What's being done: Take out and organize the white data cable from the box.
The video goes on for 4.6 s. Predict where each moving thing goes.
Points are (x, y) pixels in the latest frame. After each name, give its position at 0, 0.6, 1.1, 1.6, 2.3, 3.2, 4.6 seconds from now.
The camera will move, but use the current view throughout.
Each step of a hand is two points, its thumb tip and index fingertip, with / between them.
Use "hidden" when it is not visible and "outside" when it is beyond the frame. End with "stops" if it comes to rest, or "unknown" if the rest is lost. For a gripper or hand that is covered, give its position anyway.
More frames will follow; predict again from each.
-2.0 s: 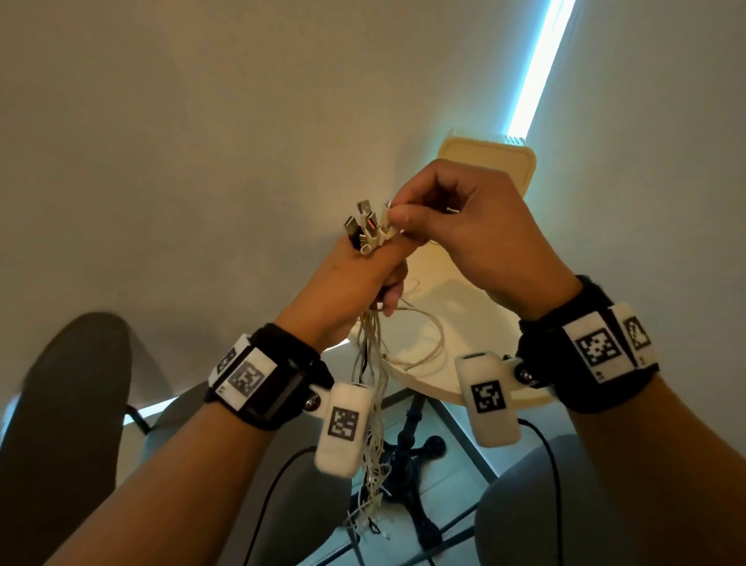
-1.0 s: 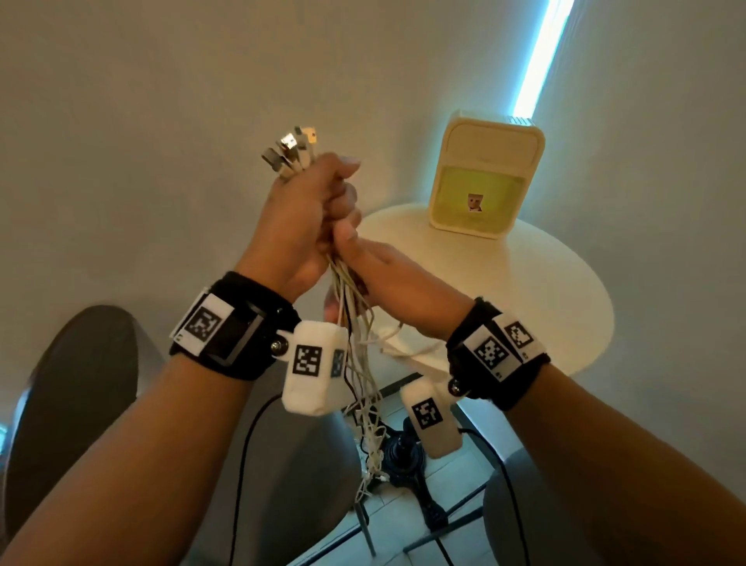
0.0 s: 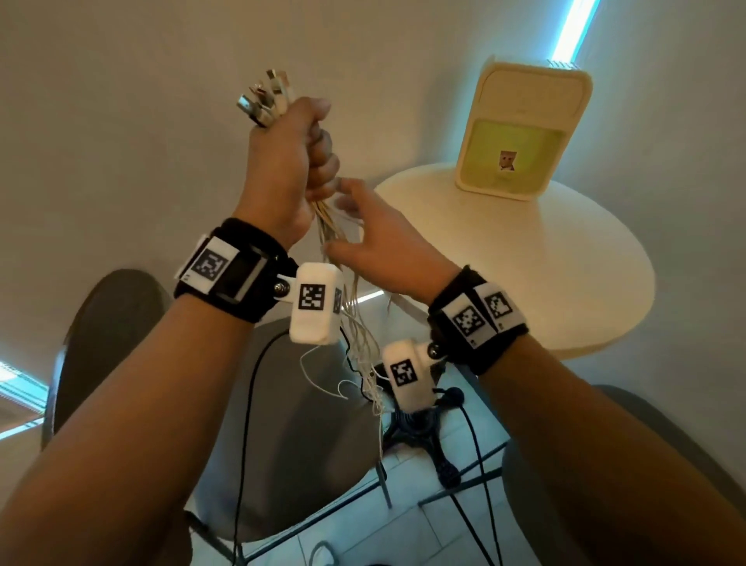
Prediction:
bundle of white and black data cables: (331, 233) (295, 258) (311, 261) (308, 261) (323, 286) (314, 260) (314, 255)
left hand: (330, 113)/(298, 138) (258, 104)/(211, 139) (268, 111)/(225, 143) (308, 179)/(281, 205) (280, 175)/(248, 207) (298, 164)/(269, 192) (345, 254)/(317, 280)
right hand: (327, 245)/(333, 197) (304, 299)/(322, 327) (330, 349)/(351, 352) (291, 264)/(304, 279) (345, 318)/(353, 345) (299, 263)/(310, 284) (334, 266)/(330, 285)

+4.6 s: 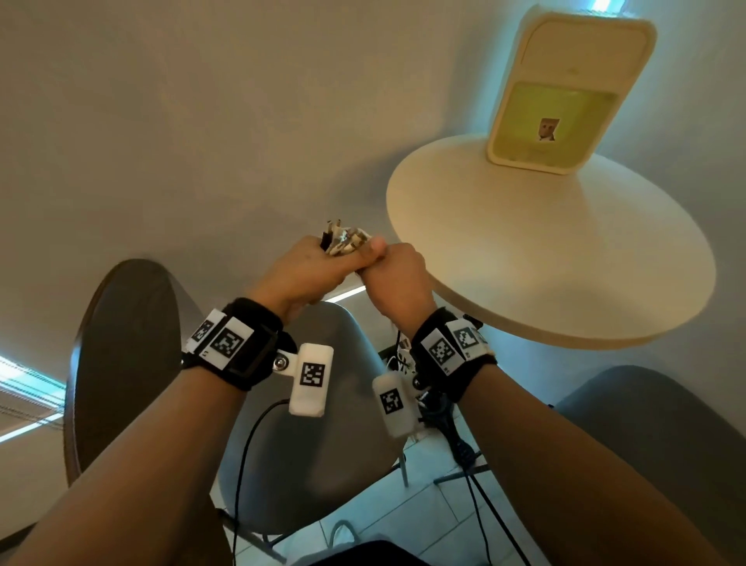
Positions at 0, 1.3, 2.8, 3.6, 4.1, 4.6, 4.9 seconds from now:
bundle of white and black data cables: (347, 242) (368, 166) (573, 105) (628, 110) (639, 128) (674, 193) outside
left hand: (385, 240)/(353, 269) (346, 74)/(345, 106) outside outside outside outside outside
right hand: (366, 252)/(364, 274) (365, 291)/(377, 314) (567, 167)/(558, 215) (611, 283)/(633, 326) (700, 349)/(674, 281) (693, 95)/(691, 70) outside

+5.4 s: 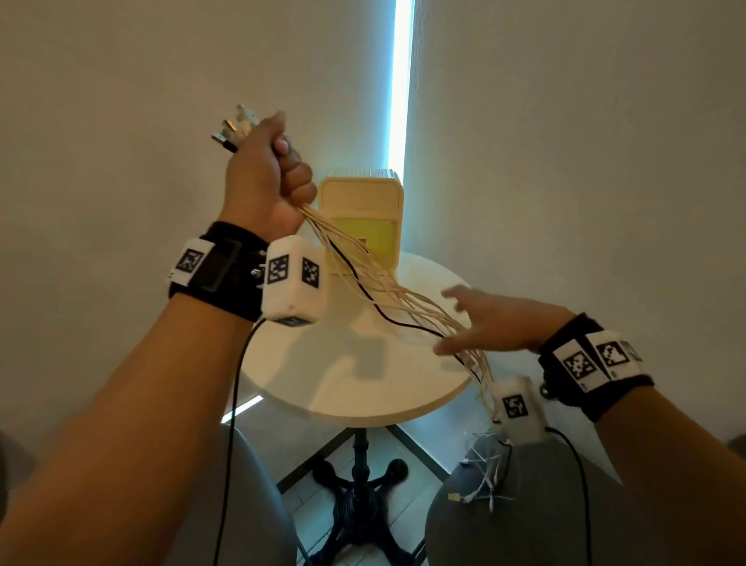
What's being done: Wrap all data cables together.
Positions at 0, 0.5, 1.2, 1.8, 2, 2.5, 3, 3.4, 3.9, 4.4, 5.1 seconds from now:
bundle of white and black data cables: (385, 286) (417, 317) (445, 299) (433, 296) (420, 306) (401, 319) (397, 299) (400, 292) (380, 288) (379, 294) (373, 318)
left hand: (285, 123)/(278, 151) (309, 139)/(309, 167) (316, 183)/(290, 165) (353, 233)/(365, 272) (355, 233)/(365, 264) (381, 226)/(400, 242) (400, 255)/(401, 262) (400, 235)/(401, 256) (404, 236)/(399, 259) (415, 265)/(400, 282) (405, 275)/(402, 286)
right hand: (434, 349)/(441, 296) (336, 233)/(347, 250) (349, 262)/(374, 278) (358, 223)/(375, 249) (365, 211)/(372, 239) (387, 217)/(374, 239) (396, 216)/(378, 219) (398, 209)/(379, 210) (392, 185)/(395, 207) (385, 147)/(356, 208) (358, 166)/(370, 206)

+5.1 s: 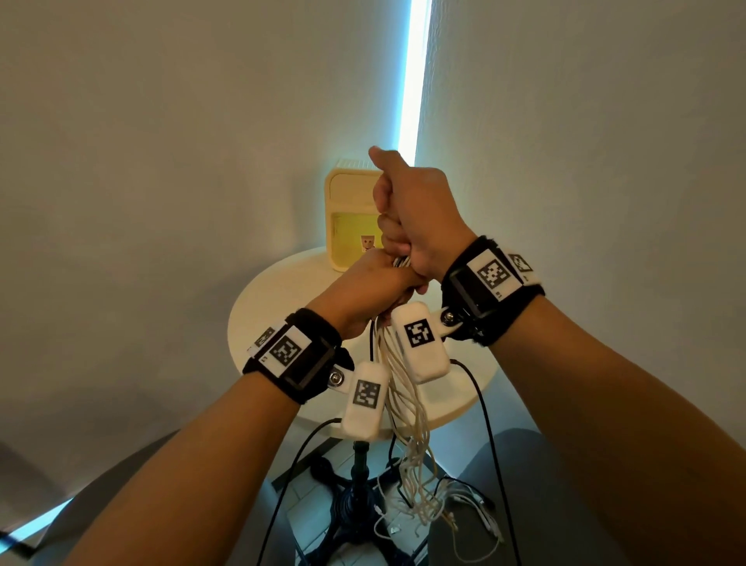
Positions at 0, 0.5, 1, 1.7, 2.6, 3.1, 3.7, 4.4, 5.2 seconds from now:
bundle of white and black data cables: (387, 327) (385, 317) (369, 303) (381, 257) (372, 252) (371, 241) (374, 258) (382, 301) (384, 307)
left hand: (422, 279)/(420, 292) (406, 262)/(398, 273) (362, 215)/(347, 245) (417, 247)/(404, 256) (393, 232)/(396, 243) (398, 240)/(401, 247) (399, 244)/(411, 248) (424, 287)/(407, 292) (409, 286)/(404, 276)
right hand: (375, 157)/(389, 202) (386, 172)/(374, 198) (367, 325)/(371, 330) (387, 215)/(402, 228) (386, 207)/(395, 236) (379, 190)/(368, 217) (381, 165)/(389, 191) (346, 166)/(350, 226) (373, 166)/(374, 212)

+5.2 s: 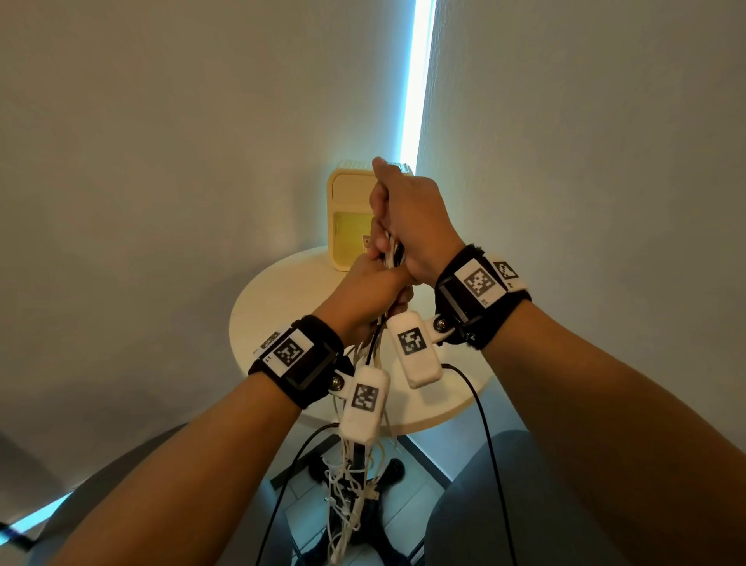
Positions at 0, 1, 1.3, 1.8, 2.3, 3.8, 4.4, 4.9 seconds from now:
bundle of white and black data cables: (385, 303) (347, 257) (371, 257) (370, 256) (369, 243) (374, 245) (372, 259) (376, 259)
left hand: (410, 284)/(404, 274) (363, 231)/(351, 243) (397, 239)/(390, 259) (403, 271)/(404, 262) (403, 248)/(402, 248) (408, 266)/(401, 262) (404, 276)/(395, 273) (416, 281)/(406, 284)
right hand: (376, 165)/(376, 210) (394, 281)/(409, 288) (401, 248)/(413, 262) (390, 235)/(399, 247) (397, 207)/(402, 237) (369, 156)/(352, 195) (337, 165)/(365, 216) (339, 166)/(367, 218)

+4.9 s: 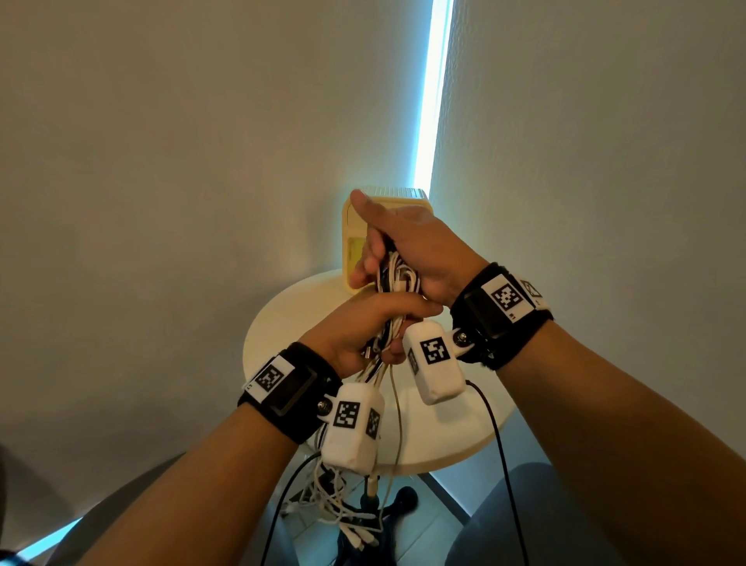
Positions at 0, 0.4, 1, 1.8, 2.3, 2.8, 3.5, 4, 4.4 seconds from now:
bundle of white and black data cables: (394, 292) (401, 301) (364, 281) (367, 273) (377, 274) (351, 258) (366, 258) (372, 282) (393, 280)
left hand: (434, 314)/(425, 317) (431, 325)/(428, 319) (399, 243)/(384, 259) (394, 278)/(385, 276) (408, 299)/(400, 290) (380, 271)/(384, 265) (398, 279)/(405, 258) (393, 278)/(399, 279) (430, 307)/(425, 298)
right hand: (357, 199)/(385, 251) (371, 211)/(402, 254) (389, 259)/(356, 288) (408, 289)/(420, 287) (390, 242)/(412, 229) (391, 238)/(401, 247) (396, 222)/(378, 230) (358, 257)/(390, 262) (390, 182)/(363, 215)

